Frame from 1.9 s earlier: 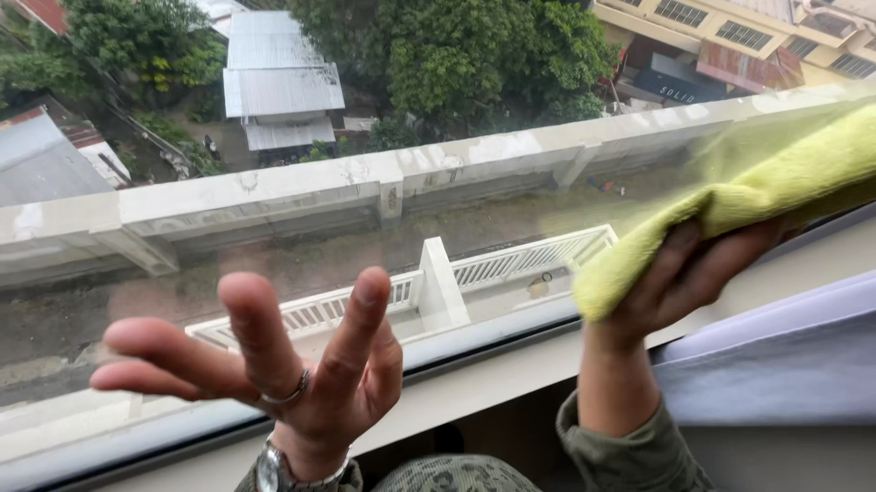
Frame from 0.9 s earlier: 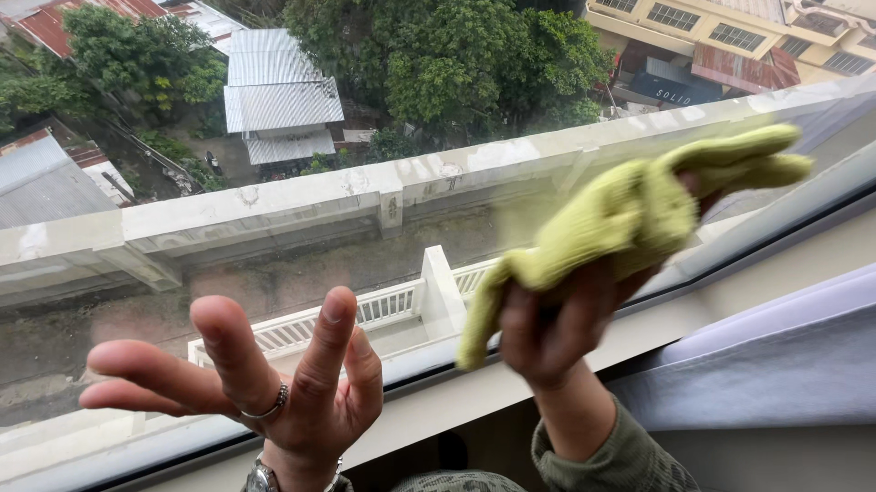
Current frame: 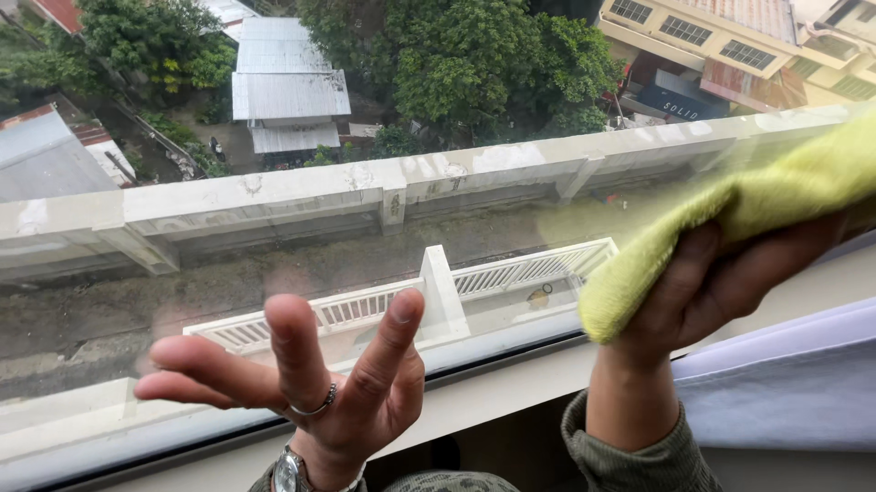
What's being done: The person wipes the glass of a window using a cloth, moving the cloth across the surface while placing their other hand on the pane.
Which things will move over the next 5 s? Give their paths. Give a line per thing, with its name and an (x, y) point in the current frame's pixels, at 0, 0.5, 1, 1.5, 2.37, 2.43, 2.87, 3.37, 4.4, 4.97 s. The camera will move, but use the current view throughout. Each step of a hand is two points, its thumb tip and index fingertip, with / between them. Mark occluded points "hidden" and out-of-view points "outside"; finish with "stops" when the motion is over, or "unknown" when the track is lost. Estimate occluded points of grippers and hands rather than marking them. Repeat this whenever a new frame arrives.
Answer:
yellow-green cleaning cloth: (725, 205) (775, 205) (759, 207) (721, 234) (688, 250) (715, 242) (712, 256) (723, 230) (750, 221) (746, 154)
left hand: (375, 338)/(421, 295) (509, 241)/(535, 223) (540, 231)/(548, 225) (564, 178)/(558, 227) (556, 226)/(559, 241) (559, 226)/(559, 241) (570, 233)/(572, 254) (557, 243)/(555, 251) (548, 255)/(542, 249) (497, 264)/(528, 236)
right hand: (694, 245)/(823, 241) (741, 248)/(840, 242) (768, 226)/(852, 216) (694, 210)/(761, 230) (665, 274)/(775, 267) (734, 259)/(811, 249) (722, 259)/(804, 263) (763, 240)/(845, 244) (733, 196)/(818, 199) (779, 168)/outside

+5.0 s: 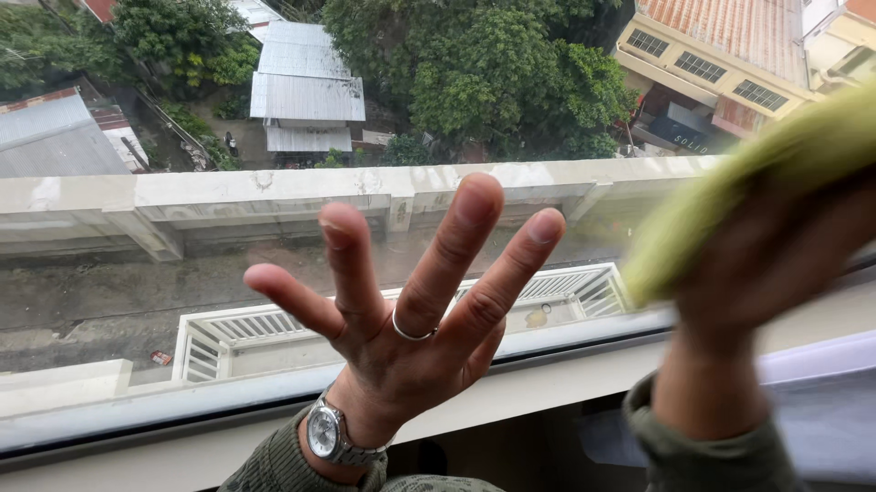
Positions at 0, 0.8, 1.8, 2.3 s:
yellow-green cleaning cloth: (753, 178) (773, 234) (805, 239) (810, 222)
left hand: (516, 254)/(549, 228) (529, 271)/(567, 224) (483, 289)/(548, 250) (475, 284)/(529, 252)
right hand: (783, 193)/outside (782, 250)/(861, 241) (746, 283)/(811, 263) (728, 278)/(815, 249)

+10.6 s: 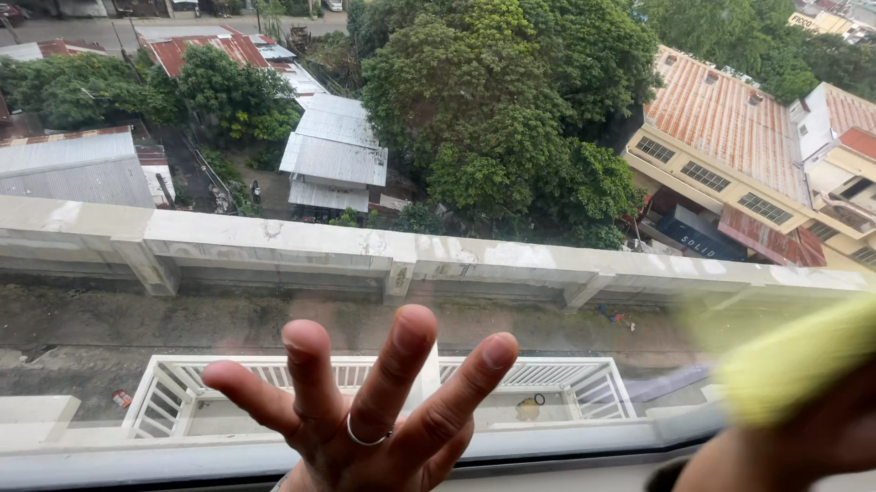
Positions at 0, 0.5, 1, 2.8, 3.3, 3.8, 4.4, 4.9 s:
yellow-green cleaning cloth: hidden (815, 312) hidden (384, 273) hidden hidden (478, 313) (504, 316)
left hand: (474, 388)/(512, 350) (463, 371)/(501, 343) (363, 366)/(415, 336) (72, 341)/(76, 264) (64, 309)/(72, 261) outside/(49, 283) (48, 368)/(94, 298) (82, 341)/(94, 296)

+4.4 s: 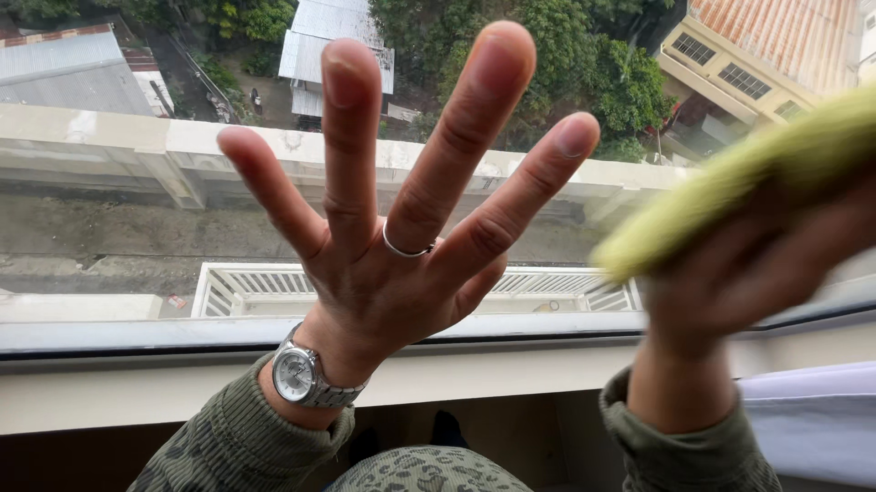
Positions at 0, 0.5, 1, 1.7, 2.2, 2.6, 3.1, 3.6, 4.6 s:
yellow-green cleaning cloth: (739, 180) (732, 189) (748, 171) (547, 170) (699, 35) (711, 98) (724, 163) (528, 199) (304, 113)
left hand: (529, 196)/(587, 131) (525, 178)/(579, 130) (476, 182)/(568, 125) (419, 177)/(412, 89) (361, 168)/(414, 102) (376, 201)/(391, 125) (344, 232)/(336, 139) (292, 209)/(272, 150) outside
right hand: (748, 212)/(830, 200) (769, 204)/(791, 238) (750, 161)/(812, 198) (466, 267)/(485, 221) (697, 93)/(650, 8) unknown

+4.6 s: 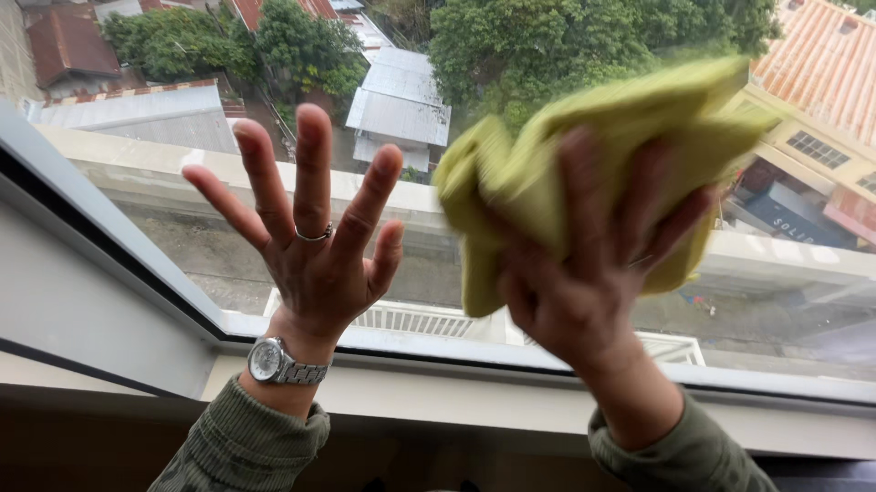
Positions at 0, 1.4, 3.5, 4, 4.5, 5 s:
yellow-green cleaning cloth: (595, 184) (587, 226) (345, 234) (384, 254) (391, 277) (354, 272)
left hand: (392, 238)/(381, 161) (479, 387)/(462, 311) (359, 279)/(305, 231) (385, 287)/(366, 227) (393, 309)/(388, 264) (405, 303)/(344, 253)
right hand: (529, 236)/(606, 178) (540, 288)/(565, 231) (633, 298)/(637, 260) (599, 311)/(658, 274) (681, 354)/(689, 293) (588, 308)/(606, 275)

